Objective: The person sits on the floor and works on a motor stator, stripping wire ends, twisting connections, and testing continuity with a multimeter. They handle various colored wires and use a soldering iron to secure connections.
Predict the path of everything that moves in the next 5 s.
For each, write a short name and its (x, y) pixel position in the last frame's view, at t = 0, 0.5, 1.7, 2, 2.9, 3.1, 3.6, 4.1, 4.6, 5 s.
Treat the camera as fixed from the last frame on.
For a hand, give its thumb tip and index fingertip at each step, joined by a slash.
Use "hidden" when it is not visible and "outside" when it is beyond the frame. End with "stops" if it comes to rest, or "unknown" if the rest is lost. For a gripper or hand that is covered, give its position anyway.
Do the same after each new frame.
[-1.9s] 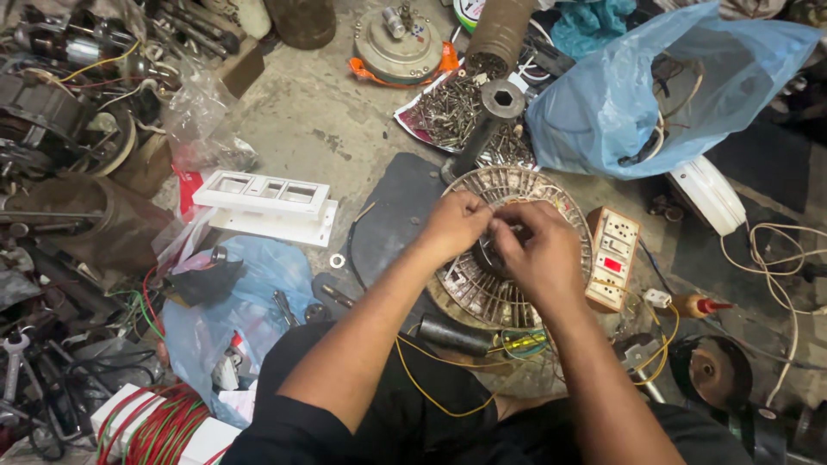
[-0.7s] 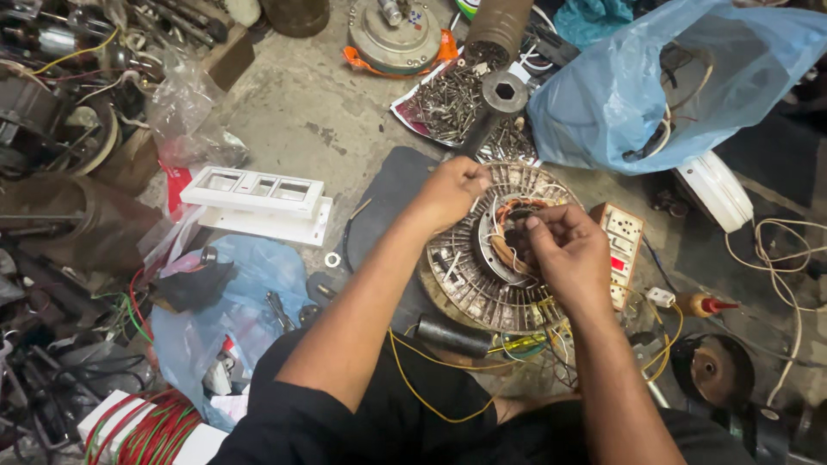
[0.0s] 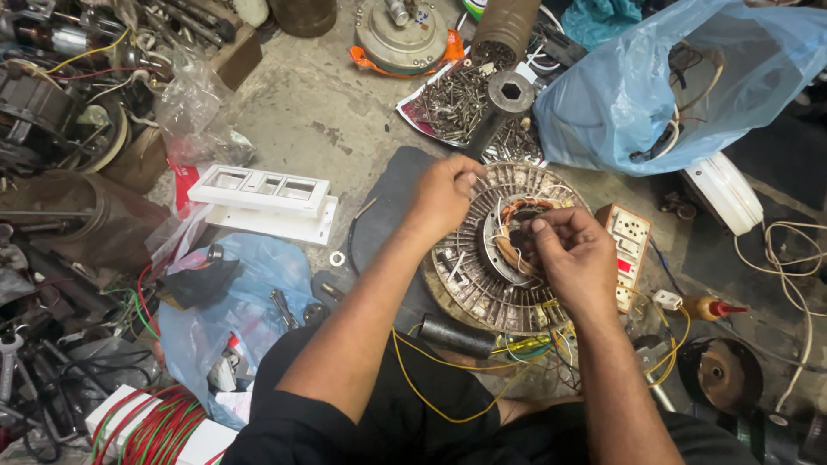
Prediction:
small white insulation sleeve: hidden hidden (481, 187) (479, 184) (472, 177) (475, 179) (469, 190) (483, 190) (473, 194) (410, 154)
left hand: (471, 174)/(481, 172) (514, 222)/(512, 212) (483, 191)/(477, 189) (477, 194)/(470, 192) (488, 176)/(480, 174) (490, 182)/(483, 177) (479, 197)/(473, 184) (495, 195)/(492, 195) (490, 199)/(489, 197) (431, 154)/(428, 155)
right hand: (536, 224)/(538, 223) (545, 215)/(544, 216) (532, 223)/(535, 216) (553, 174)/(548, 158) (509, 191)/(504, 193) (507, 200)/(504, 199) (515, 186)/(514, 189) (520, 183)/(519, 184) (536, 165)/(533, 168) (540, 162)/(538, 167)

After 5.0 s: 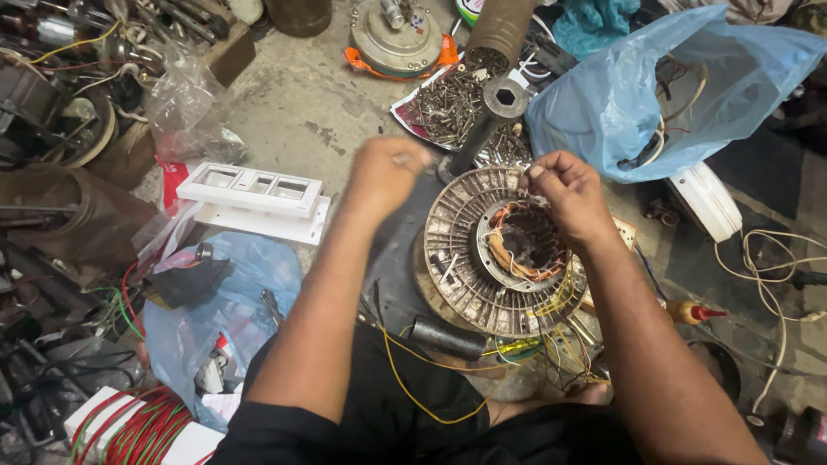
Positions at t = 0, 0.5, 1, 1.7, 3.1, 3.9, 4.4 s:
black test probe with yellow lead: (343, 232) (343, 232) (343, 232) hidden (380, 253) (366, 251) (356, 228)
black test probe with yellow lead: hidden hidden hidden hidden (354, 235) (361, 230) (356, 216)
left hand: (426, 160)/(424, 160) (443, 240)/(459, 224) (361, 252)/(339, 255) (357, 242)/(347, 240) (371, 259)/(380, 250) (357, 249)/(367, 239) (355, 246)/(357, 232)
right hand: (535, 169)/(532, 174) (649, 254)/(651, 242) (599, 358)/(599, 348) (450, 419)/(445, 399) (535, 254)/(552, 224) (602, 243)/(607, 240) (643, 303)/(653, 291)

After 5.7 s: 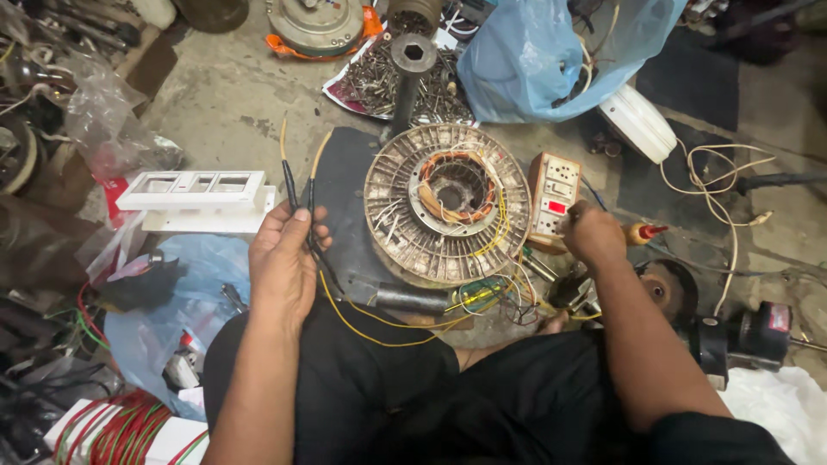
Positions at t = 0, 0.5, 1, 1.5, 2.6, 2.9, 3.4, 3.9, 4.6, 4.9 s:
black test probe with yellow lead: (310, 201) (309, 203) (312, 204) (311, 209) (472, 257) stops
black test probe with yellow lead: (289, 187) (288, 189) (292, 190) (288, 197) (365, 223) (359, 220) (370, 201) (398, 179) (395, 178) (386, 178)
left hand: (304, 214)/(302, 203) (303, 215)/(300, 204) (305, 217)/(300, 206) (302, 228)/(300, 213) (364, 240)/(374, 234) (359, 236)/(368, 231) (370, 219)/(371, 209) (396, 190)/(395, 190) (392, 191)/(392, 188) (384, 188)/(384, 186)
right hand: (566, 223)/(573, 215) (565, 229)/(577, 218) (570, 226)/(586, 217) (559, 217)/(571, 207) (470, 306)/(469, 299) stops

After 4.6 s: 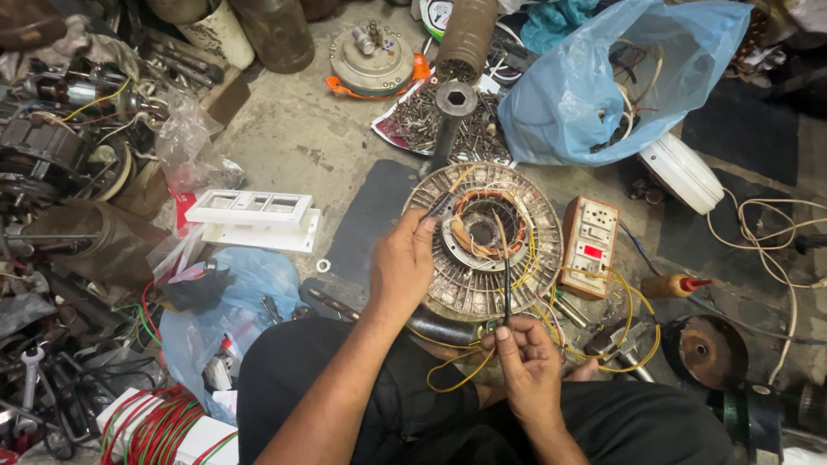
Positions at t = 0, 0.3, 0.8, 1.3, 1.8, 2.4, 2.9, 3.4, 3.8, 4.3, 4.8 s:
black test probe with yellow lead: (507, 287) (506, 287) (507, 288) (508, 287) (507, 290) (509, 297) (349, 227) (330, 214) (333, 225) (359, 228) (355, 241)
black test probe with yellow lead: (435, 207) (427, 207) (426, 208) (377, 240) (384, 241) (380, 260) (337, 222) (320, 211) (325, 224) (347, 229) (338, 243)
red and white wire pair: (548, 314) (548, 314) (548, 314) (548, 314) (548, 314) (548, 314) (548, 314) (548, 314) (548, 314) (548, 314) (575, 344)
left hand: (431, 218)/(432, 216) (425, 215)/(424, 214) (422, 217)/(423, 214) (375, 256)/(377, 246) (381, 260)/(383, 248) (385, 279)/(391, 272) (349, 241)/(347, 230) (333, 225)/(332, 217) (347, 235)/(322, 222) (364, 236)/(344, 215) (520, 370)/(519, 334)
right hand: (502, 331)/(499, 328) (501, 332)/(499, 328) (503, 332)/(501, 328) (503, 332)/(503, 327) (503, 333)/(500, 329) (500, 343)/(504, 330) (597, 256)/(597, 249) (586, 271)/(608, 272) (611, 259)/(626, 270) (635, 250)/(643, 242) (564, 343)/(572, 329)

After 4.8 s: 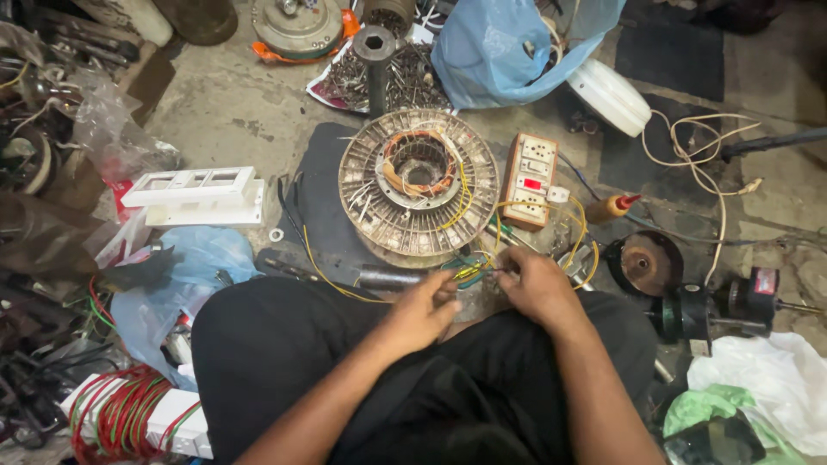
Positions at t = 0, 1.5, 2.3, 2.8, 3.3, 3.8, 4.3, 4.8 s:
red and white wire pair: (495, 269) (401, 230) (539, 223) (405, 294) (417, 280) (394, 273) (388, 265) (371, 257)
left hand: (457, 305)/(455, 273) (230, 184)/(237, 178) (425, 350)/(421, 343) (419, 274)/(444, 290) (428, 283)/(438, 301) (393, 254)/(400, 238) (392, 252)/(400, 246) (366, 236)/(374, 233)
right hand: (498, 276)/(505, 262) (542, 263)/(538, 250) (666, 162)/(642, 165) (451, 278)/(419, 261) (436, 261)/(423, 253) (418, 274)/(420, 261) (409, 275)/(407, 260) (390, 271)/(389, 268)

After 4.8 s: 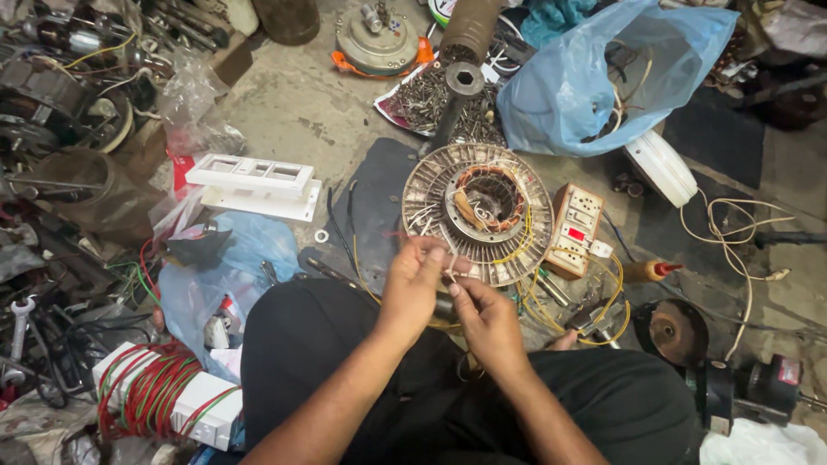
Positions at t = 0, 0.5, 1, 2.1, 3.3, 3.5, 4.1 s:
red and white wire pair: (451, 274) (416, 271) (445, 276) (471, 320) (378, 282) (403, 303) (458, 294)
left hand: (438, 251)/(446, 250) (229, 177)/(245, 167) (249, 200)/(263, 192) (462, 322)/(460, 317) (386, 246)/(384, 245) (410, 258)/(411, 255) (446, 297)/(449, 285)
right hand: (451, 289)/(448, 286) (588, 346)/(579, 329) (629, 323)/(629, 316) (487, 323)/(486, 316) (460, 253)/(449, 225) (550, 251)/(559, 238) (477, 300)/(476, 293)

